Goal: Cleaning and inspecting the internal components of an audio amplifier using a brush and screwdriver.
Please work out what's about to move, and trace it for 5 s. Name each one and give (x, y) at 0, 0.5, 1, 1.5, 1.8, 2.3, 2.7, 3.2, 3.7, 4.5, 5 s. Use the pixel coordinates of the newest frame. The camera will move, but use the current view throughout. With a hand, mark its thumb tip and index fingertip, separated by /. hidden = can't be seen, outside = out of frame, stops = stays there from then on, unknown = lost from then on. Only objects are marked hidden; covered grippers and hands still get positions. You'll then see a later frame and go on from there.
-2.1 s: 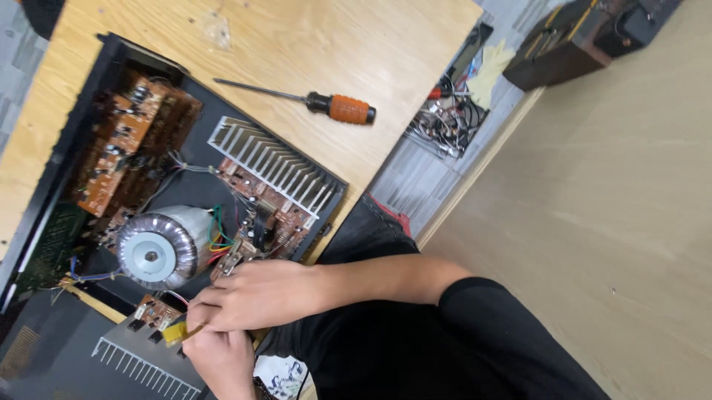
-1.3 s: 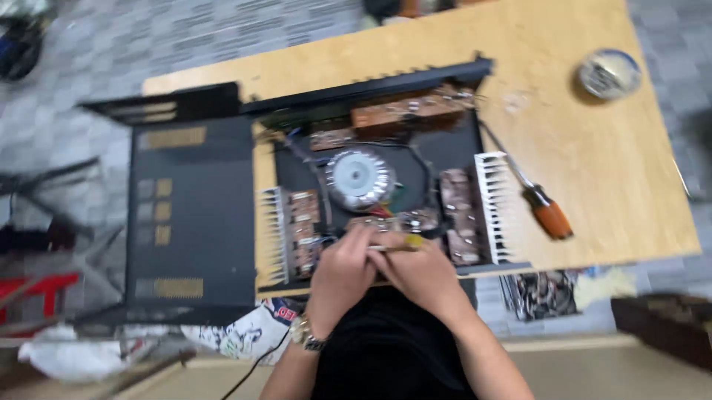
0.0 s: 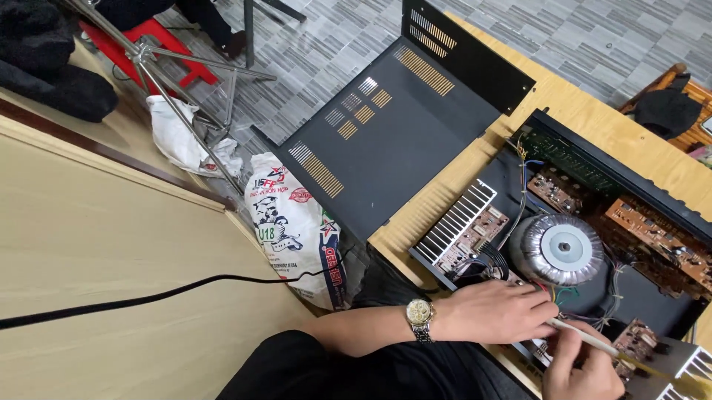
white toothbrush with yellow bristles: (595, 342) (575, 302) (528, 268) (538, 256) (535, 231) (527, 222) (514, 215) (526, 223) (529, 231) (526, 223) (526, 245)
left hand: (550, 331)/(536, 316) (522, 292)/(521, 286) (509, 271)/(494, 265) (524, 261)/(496, 251) (525, 238)/(496, 227) (517, 228)/(485, 215) (486, 219)/(481, 219) (506, 227)/(481, 208) (512, 235)/(488, 218) (504, 231)/(481, 218) (505, 248)/(480, 235)
right hand: (576, 325)/(568, 323) (540, 324)/(546, 318) (531, 323)/(538, 318) (536, 324)/(543, 323) (532, 329)/(536, 322) (532, 324)/(536, 319) (527, 321)/(540, 317) (524, 314)/(537, 311) stops

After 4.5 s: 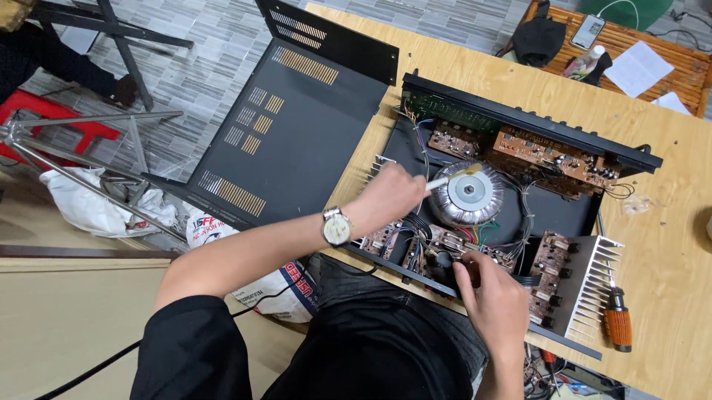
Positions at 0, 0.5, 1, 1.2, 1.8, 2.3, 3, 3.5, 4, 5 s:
white toothbrush with yellow bristles: (439, 181) (447, 201) (448, 198) (435, 166) (456, 199) (450, 175) (462, 199) (457, 167) (473, 208) (549, 225)
left hand: (424, 195)/(401, 190) (430, 210)/(405, 206) (427, 202)/(404, 197) (412, 181)/(395, 176) (422, 200)/(412, 202) (420, 190)/(410, 192) (424, 199)/(411, 199) (425, 182)/(410, 180) (435, 206)/(419, 200) (495, 215)/(480, 211)

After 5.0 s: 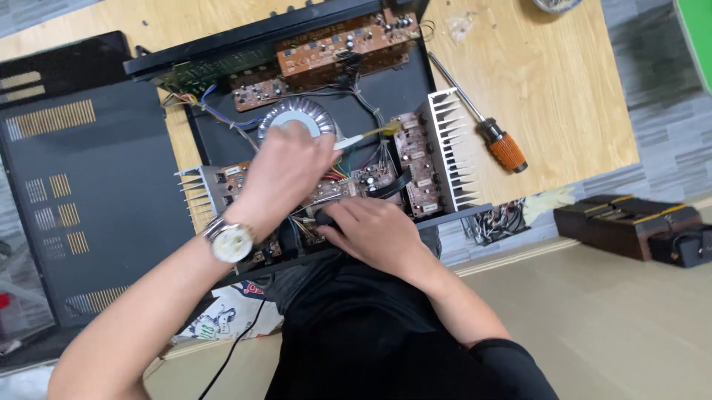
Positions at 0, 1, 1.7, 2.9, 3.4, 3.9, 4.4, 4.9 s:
white toothbrush with yellow bristles: (353, 140) (269, 163) (551, 109) (528, 124) stops
screwdriver with orange and black handle: (478, 116) (478, 116) (478, 116) hidden (307, 141) (295, 154) stops
left hand: (323, 152)/(308, 158) (253, 198)/(236, 213) (227, 249)/(223, 250) (230, 211)/(221, 206) (230, 220)/(220, 214) (212, 226)/(216, 216) stops
right hand: (320, 226)/(329, 215) (320, 235)/(319, 209) (551, 121)/(565, 144) unknown

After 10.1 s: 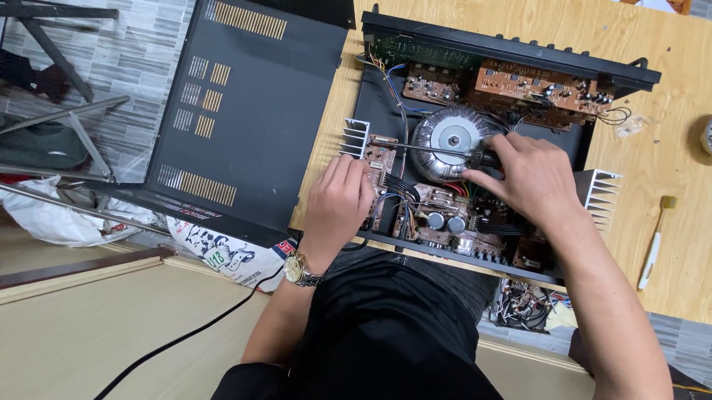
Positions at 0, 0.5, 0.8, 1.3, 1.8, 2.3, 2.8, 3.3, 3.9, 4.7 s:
left hand: (362, 176)/(368, 173) (363, 175)/(367, 177) (364, 175)/(367, 178) (364, 175)/(367, 178) (363, 174)/(366, 177) (364, 175)/(367, 178) (372, 178)/(374, 178) (503, 154)/(516, 130) (502, 152)/(537, 122) (498, 147)/(497, 153)
right hand: (465, 171)/(497, 151) (472, 172)/(495, 146) (475, 162)/(494, 147) (472, 164)/(491, 148) (467, 167)/(489, 146) (469, 173)/(486, 150) (471, 162)/(480, 146) (496, 157)/(489, 136) (515, 156)/(531, 147) (501, 169)/(513, 149)

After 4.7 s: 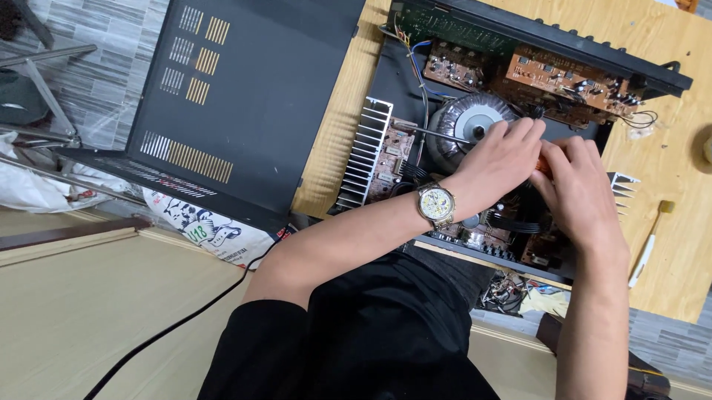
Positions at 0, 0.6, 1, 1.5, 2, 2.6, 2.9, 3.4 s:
left hand: (525, 145)/(523, 151) (527, 143)/(527, 146) (527, 141)/(527, 144) (518, 149)/(544, 132) (519, 152)/(539, 141) (526, 144)/(530, 151) (529, 145)/(527, 146) (527, 145)/(526, 146)
right hand: (527, 169)/(541, 148) (528, 166)/(546, 157) (526, 165)/(545, 156) (527, 164)/(548, 149) (525, 173)/(552, 164) (544, 164)/(556, 153) (535, 170)/(556, 147) (537, 168)/(554, 150)

